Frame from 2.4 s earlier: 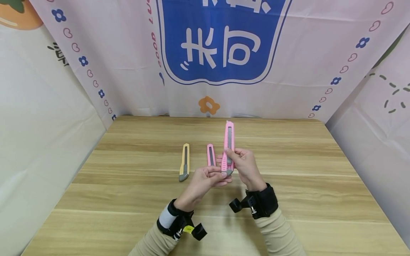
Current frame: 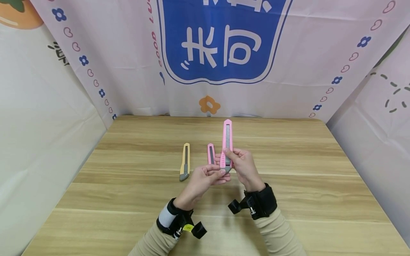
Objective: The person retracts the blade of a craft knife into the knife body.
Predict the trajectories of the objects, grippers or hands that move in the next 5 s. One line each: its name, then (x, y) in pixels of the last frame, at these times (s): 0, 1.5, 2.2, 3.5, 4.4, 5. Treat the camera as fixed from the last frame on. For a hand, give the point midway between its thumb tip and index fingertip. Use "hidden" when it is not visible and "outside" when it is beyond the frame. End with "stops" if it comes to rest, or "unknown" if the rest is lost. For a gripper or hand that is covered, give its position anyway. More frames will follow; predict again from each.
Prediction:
pink craft knife: (227, 146) (228, 145) (226, 145) (207, 145) (164, 157) (159, 160)
left hand: (220, 172) (217, 166) (215, 163) (202, 159) (157, 173) (153, 175)

